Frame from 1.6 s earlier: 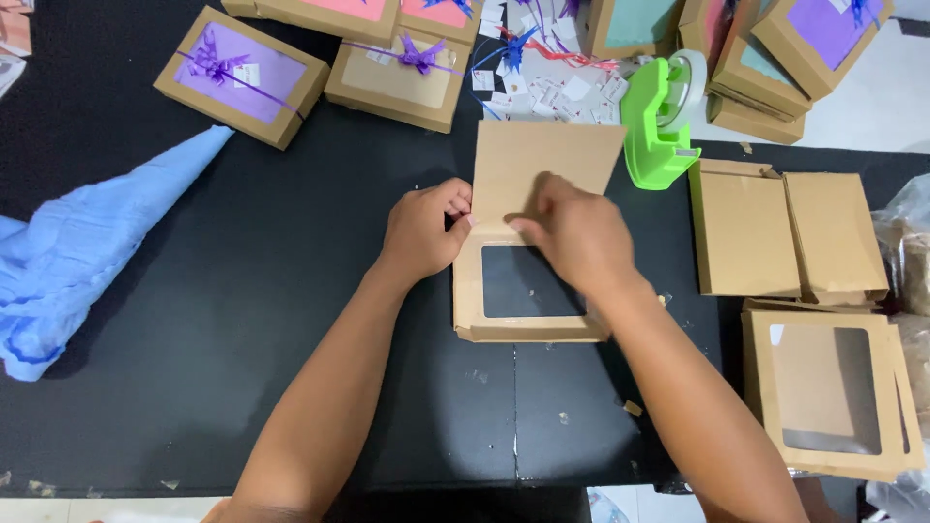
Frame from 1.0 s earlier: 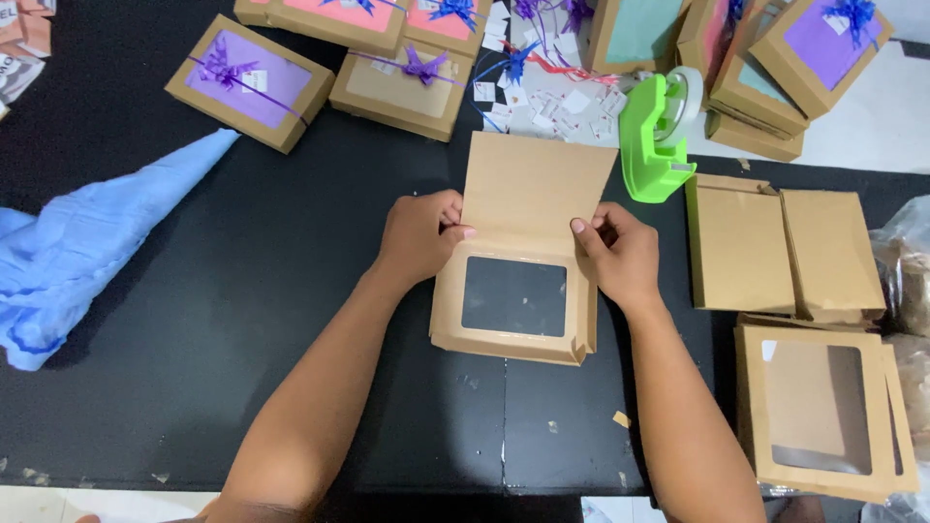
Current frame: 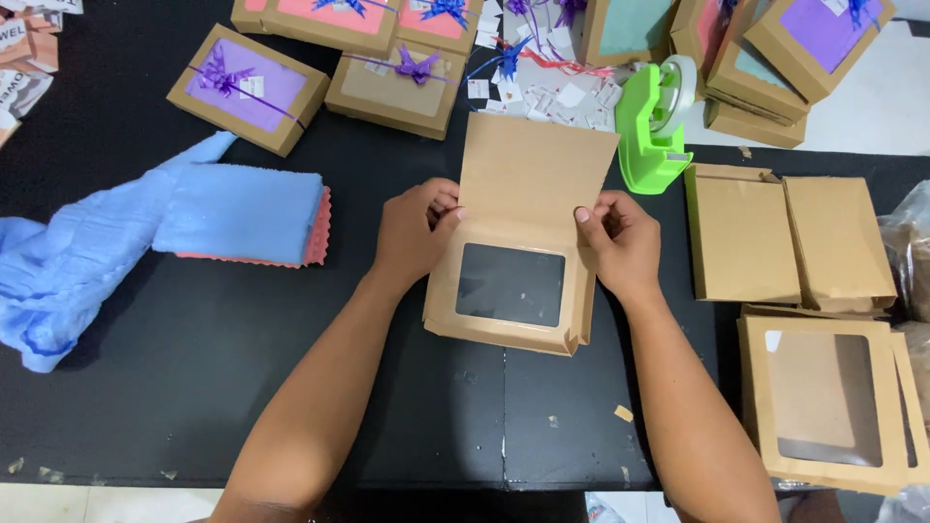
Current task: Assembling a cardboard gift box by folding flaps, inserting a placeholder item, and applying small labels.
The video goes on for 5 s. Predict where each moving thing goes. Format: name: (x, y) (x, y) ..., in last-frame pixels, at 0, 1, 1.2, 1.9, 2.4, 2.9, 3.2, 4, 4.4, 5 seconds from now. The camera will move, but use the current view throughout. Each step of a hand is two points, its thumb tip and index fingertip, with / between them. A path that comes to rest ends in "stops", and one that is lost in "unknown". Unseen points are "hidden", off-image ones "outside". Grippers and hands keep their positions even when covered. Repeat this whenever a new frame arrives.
unfolded cardboard window box: (519, 235) (503, 215) (503, 216) (511, 229) (514, 232) (510, 230) (510, 219) (510, 219) (509, 252) (507, 267)
left hand: (460, 208)/(459, 194) (440, 194)/(435, 184) (443, 198)/(437, 189) (452, 206)/(446, 197) (455, 211)/(450, 203) (453, 209)/(448, 202) (447, 199)/(440, 194) (451, 195)/(446, 188) (446, 204)/(456, 193) (452, 209)/(459, 189)
right hand: (583, 210)/(590, 215) (580, 220)/(595, 181) (576, 222)/(579, 193) (571, 222)/(577, 226) (579, 208)/(580, 216) (612, 199)/(611, 205) (594, 203)/(585, 196) (579, 219)/(576, 205) (583, 214)/(581, 203) (571, 218)/(564, 212)

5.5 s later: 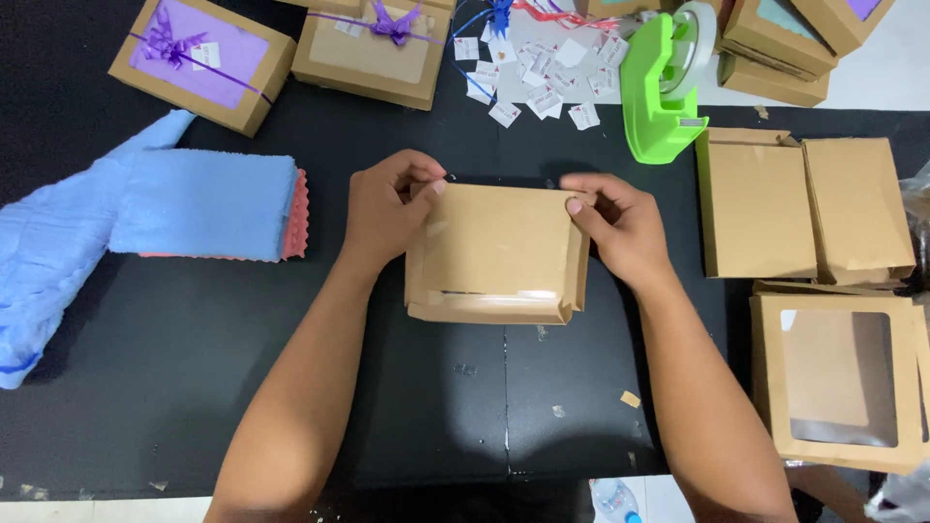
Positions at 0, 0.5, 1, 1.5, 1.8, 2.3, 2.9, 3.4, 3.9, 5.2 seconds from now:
unfolded cardboard window box: (497, 250) (488, 252) (495, 251) (497, 259) (496, 262) (489, 273) (486, 275) (487, 280) (510, 226) (518, 269)
left hand: (435, 185)/(441, 174) (420, 172)/(442, 170) (408, 210)/(449, 180) (422, 194)/(446, 202) (423, 195)/(441, 204) (456, 224)/(451, 219) (453, 226)/(463, 229) (441, 222)/(469, 215) (402, 180)/(425, 152) (419, 205)/(432, 192)
right hand: (573, 204)/(562, 184) (567, 229)/(551, 198) (576, 207)/(565, 194) (574, 212)/(562, 209) (570, 215)/(559, 212) (570, 238)/(550, 236) (529, 244)/(526, 239) (572, 265)/(558, 241) (582, 196)/(581, 205) (553, 233)/(549, 218)

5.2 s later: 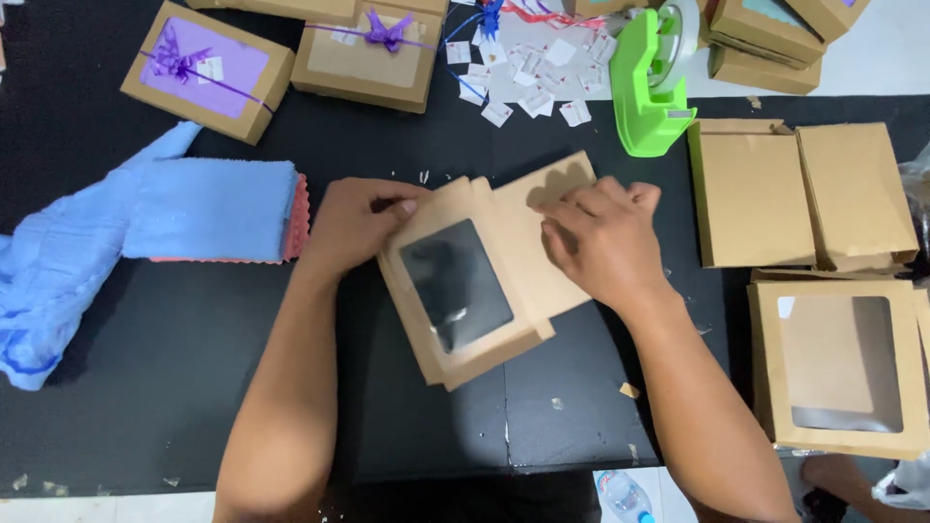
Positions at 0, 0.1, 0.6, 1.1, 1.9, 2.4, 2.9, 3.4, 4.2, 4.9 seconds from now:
unfolded cardboard window box: (511, 261) (528, 261) (548, 271) (541, 265) (547, 262) (555, 262) (558, 262) (551, 265) (546, 257) (548, 257)
left hand: (413, 202)/(425, 190) (434, 202)/(443, 177) (435, 206)/(474, 160) (428, 199)/(449, 180) (436, 219)/(451, 207) (443, 230)/(456, 197) (442, 243)/(456, 205) (439, 238)/(449, 187) (441, 223)/(452, 176) (429, 213)/(434, 173)
right hand: (544, 225)/(540, 211) (539, 230)/(534, 209) (517, 242)/(519, 216) (521, 241)/(517, 180) (521, 238)/(500, 204) (517, 238)/(476, 201) (521, 241)/(503, 191) (531, 244)/(521, 189) (534, 234)/(528, 183) (539, 232)/(531, 183)

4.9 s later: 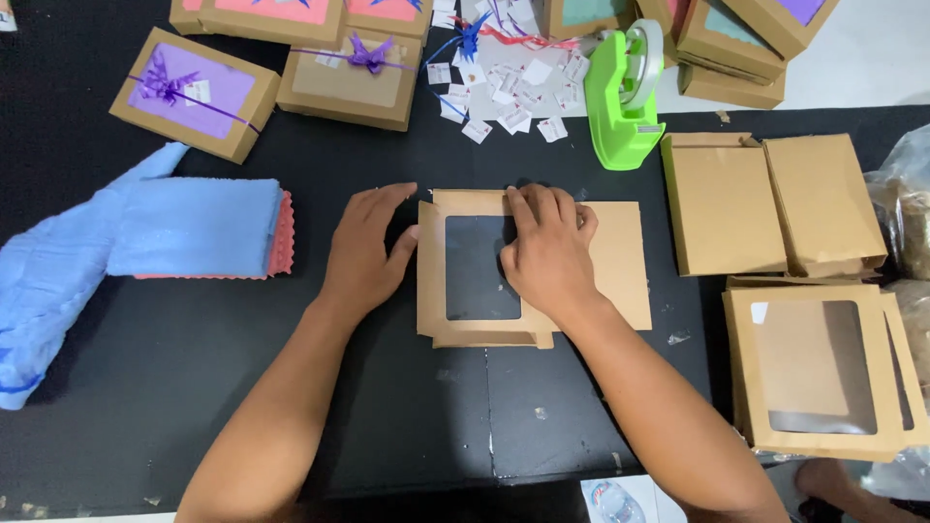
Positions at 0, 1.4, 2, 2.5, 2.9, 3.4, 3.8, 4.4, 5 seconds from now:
left hand: (411, 227)/(415, 188) (423, 232)/(420, 207) (414, 249)/(420, 218) (417, 248)/(420, 216) (417, 248)/(419, 220) (425, 260)/(427, 233) stops
right hand: (520, 244)/(511, 196) (520, 239)/(512, 194) (520, 238)/(511, 195) (451, 311)/(447, 306) (443, 353)/(446, 356) (435, 351)/(456, 354) (438, 347)/(460, 357) (436, 352)/(427, 350) (435, 352)/(426, 348)

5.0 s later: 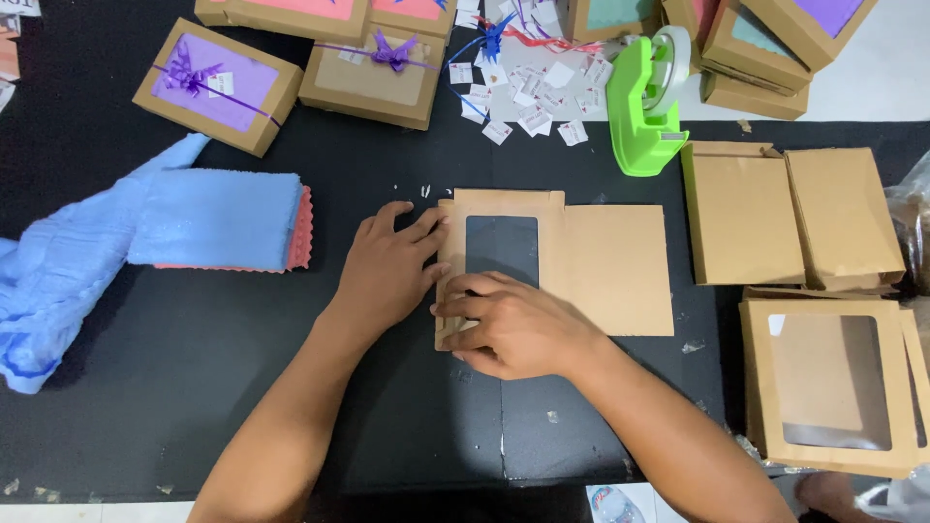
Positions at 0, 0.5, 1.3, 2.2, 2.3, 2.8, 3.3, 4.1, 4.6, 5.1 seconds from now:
left hand: (444, 266)/(444, 235) (442, 268)/(444, 235) (437, 273)/(443, 235) (444, 292)/(446, 234) (447, 296)/(446, 234) (451, 301)/(444, 232) (452, 312)/(443, 231) (456, 315)/(442, 236) (465, 323)/(442, 241) (440, 279)/(443, 257)
right hand: (451, 353)/(441, 349) (450, 351)/(440, 349) (447, 356)/(439, 351) (450, 345)/(440, 325) (449, 345)/(442, 329) (449, 343)/(449, 331) (533, 232)/(537, 234) (520, 239)/(524, 242) stops

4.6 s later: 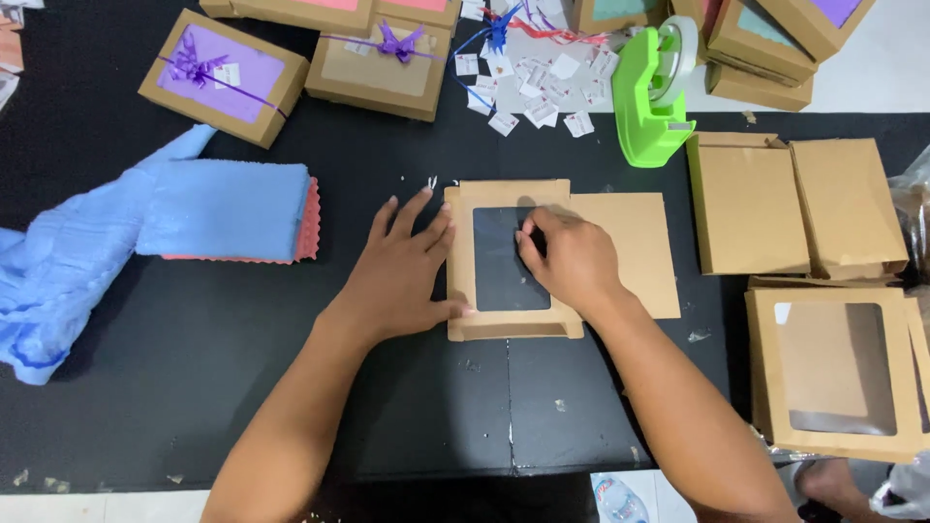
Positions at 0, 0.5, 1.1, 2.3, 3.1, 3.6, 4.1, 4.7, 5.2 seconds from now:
bunch of small white labels: (564, 77) (564, 77) (558, 90) (536, 86) (535, 94) (533, 100) (563, 81) (566, 110) (701, 294)
left hand: (475, 313)/(451, 232) (449, 270)/(452, 248) (452, 260)/(451, 248) (448, 253)/(455, 245) (447, 256)/(449, 247) (449, 254)/(451, 247) stops
right hand: (523, 234)/(528, 231) (529, 232)/(531, 231) (554, 105)/(557, 77) (525, 104)/(527, 73) (536, 112)/(541, 83) (533, 114)/(530, 88) (543, 91)/(557, 72) (552, 117)/(555, 102) (684, 279)/(672, 268)

